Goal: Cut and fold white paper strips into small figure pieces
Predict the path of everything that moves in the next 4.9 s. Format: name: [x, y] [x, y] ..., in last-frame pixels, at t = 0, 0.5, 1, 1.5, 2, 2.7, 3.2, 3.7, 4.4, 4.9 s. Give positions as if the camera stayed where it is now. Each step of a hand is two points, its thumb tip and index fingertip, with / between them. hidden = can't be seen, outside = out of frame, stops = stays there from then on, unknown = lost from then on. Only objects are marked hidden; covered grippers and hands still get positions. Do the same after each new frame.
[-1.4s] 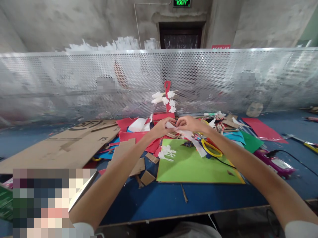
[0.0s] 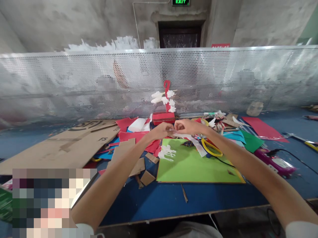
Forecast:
white paper strip: [174, 132] [176, 129] [180, 127] [177, 126] [178, 123] [174, 125] [171, 127] [173, 127] [173, 125] [174, 124]
left hand: [176, 133]/[174, 134] [175, 132]/[173, 132] [175, 134]/[174, 133] [175, 131]/[175, 125] [176, 129]/[176, 120] [174, 126]/[174, 124] [172, 124]/[172, 118] [171, 124]/[172, 123] [173, 121]/[171, 122] [171, 124]/[172, 123]
right hand: [177, 133]/[177, 131] [178, 131]/[174, 130] [177, 130]/[175, 129] [177, 125]/[176, 125] [176, 122]/[177, 123] [177, 133]/[173, 123] [174, 127]/[174, 122] [175, 127]/[174, 123] [176, 126]/[173, 123] [174, 126]/[175, 125]

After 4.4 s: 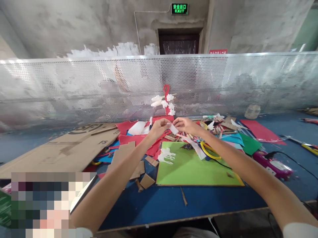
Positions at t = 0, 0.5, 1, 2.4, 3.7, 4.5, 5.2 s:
white paper strip: [173, 128] [173, 127] [173, 129] [175, 130] [172, 137] stops
left hand: [172, 124]/[171, 125] [170, 127]/[172, 126] [170, 129]/[172, 129] [173, 131]/[174, 132] [173, 138]/[172, 139] stops
right hand: [175, 129]/[173, 126] [173, 129]/[175, 128] [176, 130]/[176, 129] [176, 129]/[175, 130] [175, 136]/[175, 137] [174, 137]/[173, 137] [173, 139]/[173, 138]

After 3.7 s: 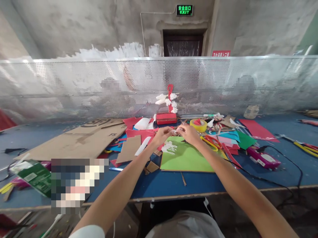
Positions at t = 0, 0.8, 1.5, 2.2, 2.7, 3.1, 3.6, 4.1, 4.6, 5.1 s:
left hand: [176, 131]/[175, 133] [175, 132]/[174, 134] [175, 133]/[175, 134] [176, 133]/[175, 135] [175, 133]/[174, 134] [173, 133]/[172, 134] [174, 134]/[173, 135] [173, 134]/[171, 135] [172, 133]/[170, 135] [170, 136]/[169, 137]
right hand: [177, 130]/[177, 131] [177, 131]/[176, 131] [175, 132]/[175, 131] [176, 132]/[176, 133] [177, 130]/[180, 137] [178, 130]/[178, 132] [177, 129]/[180, 133] [177, 132]/[177, 133] [175, 135]/[175, 133] [176, 133]/[176, 138]

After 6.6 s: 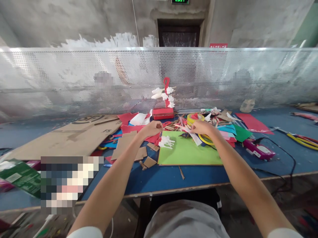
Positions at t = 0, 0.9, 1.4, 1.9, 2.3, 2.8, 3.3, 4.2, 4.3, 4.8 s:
white paper strip: [193, 135] [176, 130] [172, 124] [173, 128] [175, 129] [176, 128] [172, 130] [179, 121] stops
left hand: [164, 129]/[162, 130] [174, 127]/[172, 117] [169, 123]/[169, 117] [173, 129]/[171, 130] [172, 130]/[171, 131] [172, 131]/[171, 131] [171, 132]/[172, 132] [175, 131]/[173, 126] [175, 131]/[174, 127] [174, 131]/[179, 129]
right hand: [191, 132]/[195, 133] [175, 131]/[176, 126] [177, 127]/[178, 123] [176, 129]/[176, 127] [176, 132]/[171, 129] [178, 130]/[171, 128] [175, 130]/[173, 131] [177, 123]/[176, 124] stops

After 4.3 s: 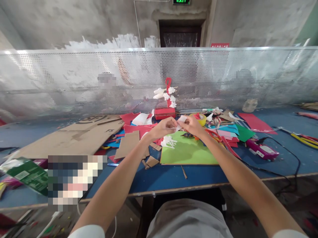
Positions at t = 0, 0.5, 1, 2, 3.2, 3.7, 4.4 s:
white paper strip: [181, 121] [181, 120] [180, 122] [172, 127] stops
left hand: [177, 130]/[176, 127] [176, 131]/[180, 128] [176, 129]/[179, 128] [171, 124]/[174, 122] [170, 126]/[173, 124] stops

